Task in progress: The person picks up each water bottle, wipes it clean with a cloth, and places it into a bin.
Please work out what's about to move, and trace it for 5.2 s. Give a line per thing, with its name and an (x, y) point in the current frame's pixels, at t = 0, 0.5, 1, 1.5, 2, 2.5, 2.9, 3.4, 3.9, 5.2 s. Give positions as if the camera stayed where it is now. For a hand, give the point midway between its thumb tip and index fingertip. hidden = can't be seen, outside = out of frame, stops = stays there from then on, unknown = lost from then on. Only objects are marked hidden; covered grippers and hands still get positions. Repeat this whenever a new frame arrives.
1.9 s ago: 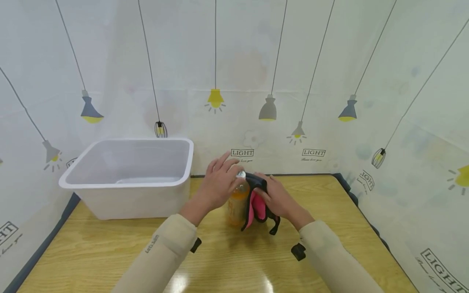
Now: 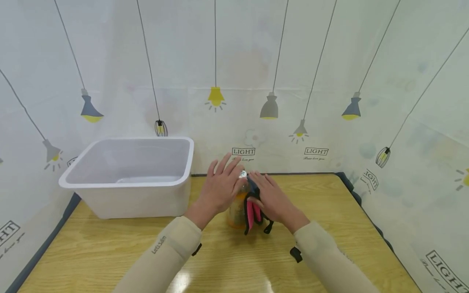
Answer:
black and pink cloth: (254, 209) (256, 214) (257, 215) (251, 208) (253, 213) (254, 218) (255, 214) (255, 219) (251, 207) (253, 217)
right hand: (248, 184) (247, 205) (247, 199) (248, 182) unknown

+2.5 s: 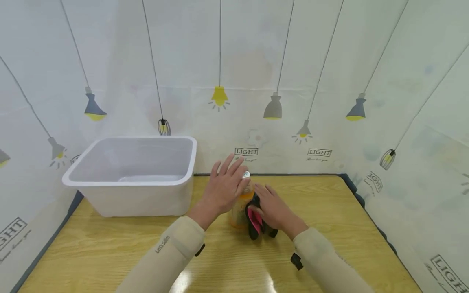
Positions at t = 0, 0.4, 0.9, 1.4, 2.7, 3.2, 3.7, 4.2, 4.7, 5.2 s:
black and pink cloth: (256, 219) (258, 214) (257, 219) (254, 208) (255, 218) (257, 215) (259, 214) (257, 215) (261, 209) (292, 198)
right hand: (249, 194) (249, 206) (250, 196) (249, 178) (248, 195) (248, 204) (248, 208) (250, 196) (258, 187) (295, 178)

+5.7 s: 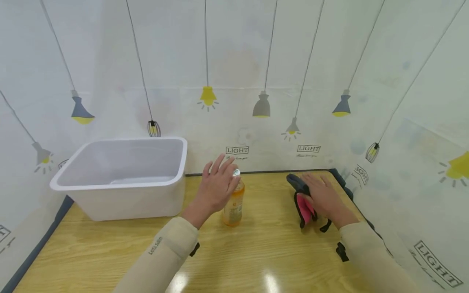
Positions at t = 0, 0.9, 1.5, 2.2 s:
orange drink bottle with white cap: (234, 202) (233, 201) (235, 186) (196, 131)
black and pink cloth: (305, 202) (283, 206) (278, 211) (273, 214)
left hand: (239, 170) (238, 170) (238, 155) (185, 93)
right hand: (296, 183) (258, 207) (263, 191) (236, 170)

